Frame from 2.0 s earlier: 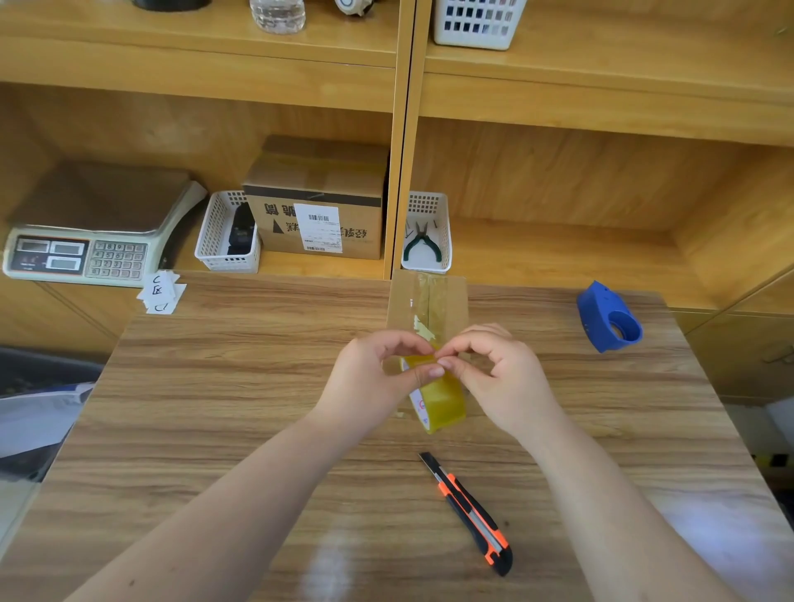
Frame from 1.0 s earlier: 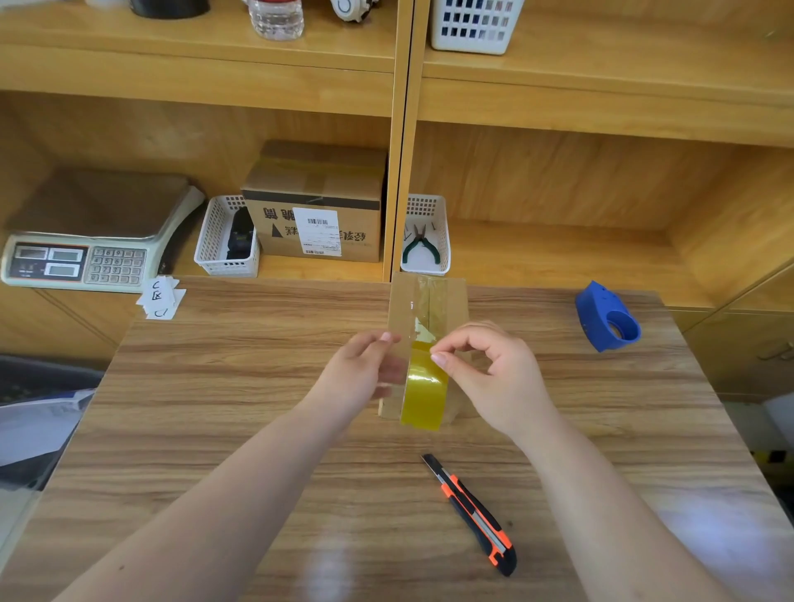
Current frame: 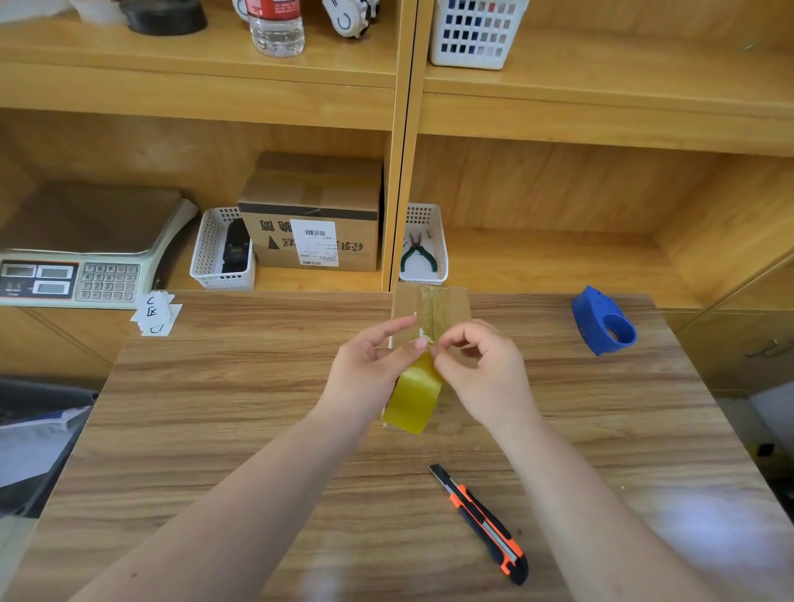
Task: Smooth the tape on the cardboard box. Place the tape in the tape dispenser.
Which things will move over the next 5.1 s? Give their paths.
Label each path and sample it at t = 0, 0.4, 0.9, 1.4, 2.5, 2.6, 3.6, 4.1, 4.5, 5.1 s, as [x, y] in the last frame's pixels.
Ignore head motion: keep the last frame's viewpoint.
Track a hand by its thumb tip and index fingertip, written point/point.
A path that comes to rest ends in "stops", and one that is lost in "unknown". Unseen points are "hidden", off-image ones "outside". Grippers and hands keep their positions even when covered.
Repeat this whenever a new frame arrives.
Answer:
yellow packing tape roll: [413, 392] [400, 385] [406, 402] [425, 384] [524, 335] [532, 333] [608, 328] [630, 321] [644, 312] [657, 312]
left hand: [426, 340]/[423, 320] [402, 347]/[405, 307] [423, 381]/[418, 345] [436, 418]/[440, 335] [539, 370]/[538, 279] [548, 366]/[549, 277] [634, 347]/[638, 272] [644, 334]/[663, 269] [652, 321]/[667, 266] [668, 320]/[672, 266]
right hand: [433, 353]/[436, 354] [412, 359]/[421, 335] [404, 410]/[417, 341] [413, 428]/[430, 342] [542, 366]/[552, 285] [552, 364]/[563, 282] [630, 352]/[651, 285] [646, 342]/[675, 284] [655, 327]/[695, 281] [663, 326]/[705, 287]

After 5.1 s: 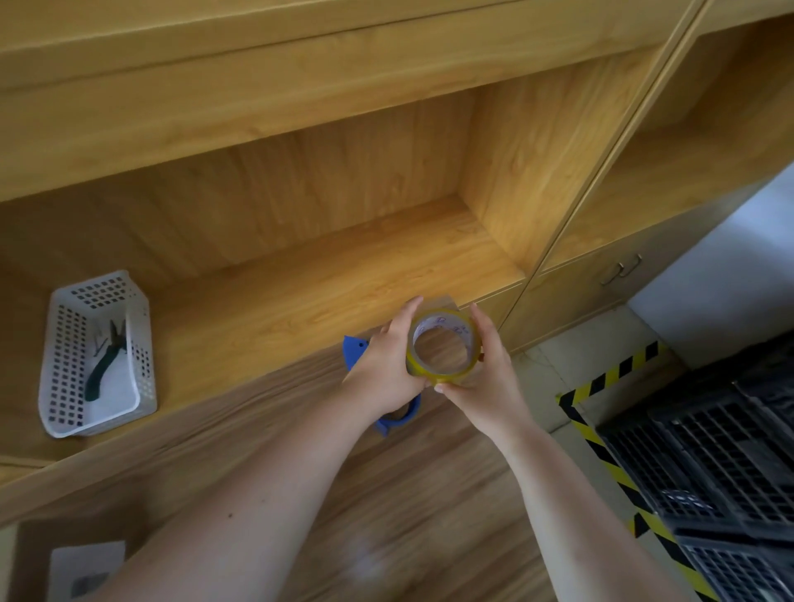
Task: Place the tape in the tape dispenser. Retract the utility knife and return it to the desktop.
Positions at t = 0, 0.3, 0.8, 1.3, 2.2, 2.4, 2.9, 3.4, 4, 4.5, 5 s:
yellow packing tape roll: [442, 345] [448, 350] [446, 364] stops
left hand: [437, 380]/[420, 291] [440, 379]/[435, 300] [434, 387]/[434, 316] [432, 369]/[437, 329] [325, 460]/[332, 415] [301, 503]/[309, 451] outside/[204, 550] outside outside outside outside
right hand: [436, 386]/[474, 307] [431, 383]/[475, 309] [434, 394]/[470, 326] [446, 396]/[483, 328] [379, 468]/[383, 415] [353, 504]/[359, 445] outside/[284, 538] outside outside outside outside

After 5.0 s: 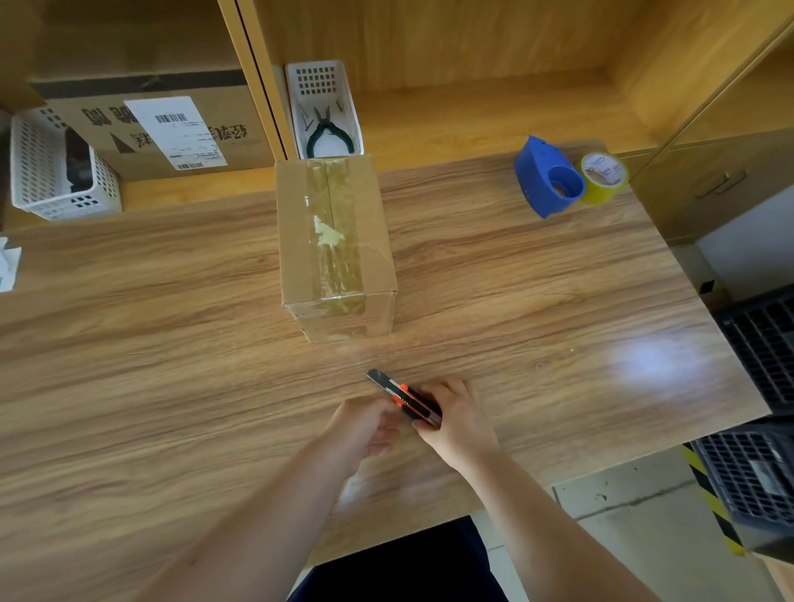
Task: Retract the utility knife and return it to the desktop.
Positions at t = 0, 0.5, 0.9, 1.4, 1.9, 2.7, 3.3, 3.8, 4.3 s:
orange and black utility knife: [413, 403] [430, 379] [443, 362] [472, 369] [480, 358] [491, 314] [503, 273] [505, 243] [510, 215]
left hand: [394, 407]/[403, 412] [417, 385]/[432, 384] [425, 357]/[441, 358] [454, 338]/[470, 343] [462, 321]/[477, 323] [472, 271]/[485, 276] [484, 228]/[498, 237] [488, 200]/[502, 209] [493, 181]/[494, 185]
right hand: [415, 420]/[414, 392] [430, 399]/[427, 383] [440, 376]/[441, 360] [464, 338]/[450, 376] [474, 336]/[461, 363] [485, 311]/[464, 308] [505, 279]/[477, 263] [510, 254]/[480, 236] [522, 233]/[505, 212]

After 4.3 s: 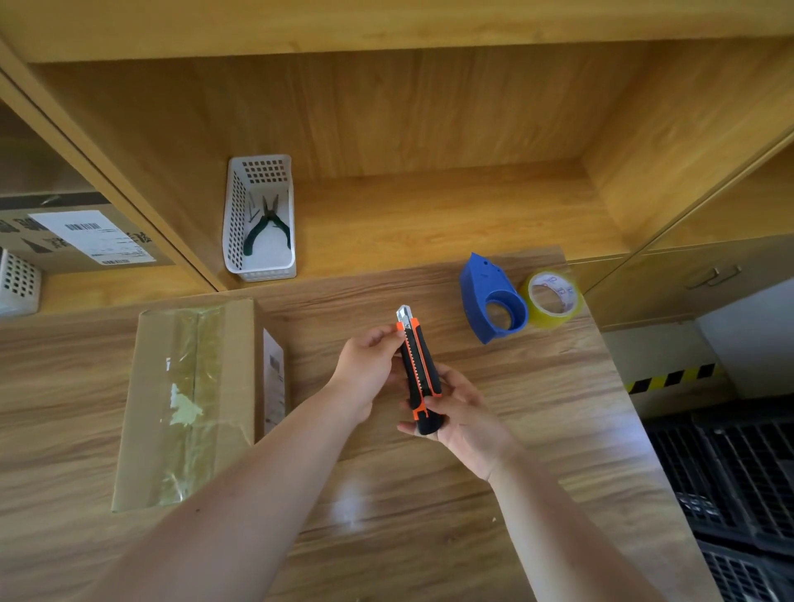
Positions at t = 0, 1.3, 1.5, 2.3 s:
orange and black utility knife: [418, 371] [431, 325] stops
left hand: [399, 333]/[406, 332] [422, 320]/[412, 300] [427, 317]/[416, 300] [421, 320]/[413, 300]
right hand: [420, 406]/[411, 370] [427, 361]/[440, 331] stops

